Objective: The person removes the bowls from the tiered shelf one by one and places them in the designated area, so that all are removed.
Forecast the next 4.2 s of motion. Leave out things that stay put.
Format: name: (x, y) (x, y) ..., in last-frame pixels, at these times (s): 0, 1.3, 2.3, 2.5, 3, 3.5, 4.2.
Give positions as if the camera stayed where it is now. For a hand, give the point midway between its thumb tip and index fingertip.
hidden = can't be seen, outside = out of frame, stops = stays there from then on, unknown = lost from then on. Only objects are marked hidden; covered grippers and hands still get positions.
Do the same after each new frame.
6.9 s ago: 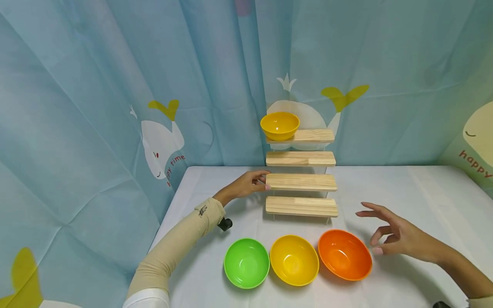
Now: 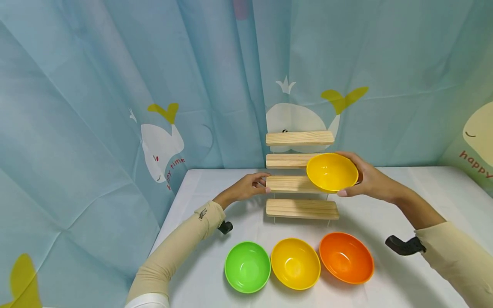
yellow plastic bowl: (332, 173) (366, 204) (388, 231) (390, 235) (392, 243) (394, 246) (396, 248)
right hand: (346, 173) (380, 204) (401, 229) (403, 233) (405, 239) (407, 243) (409, 245)

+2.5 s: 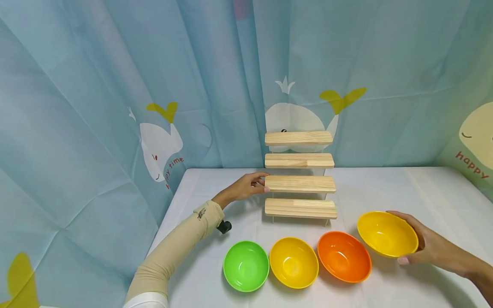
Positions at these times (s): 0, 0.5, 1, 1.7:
yellow plastic bowl: (387, 234) (389, 242) (391, 245) (393, 247)
right hand: (400, 232) (402, 238) (404, 242) (406, 244)

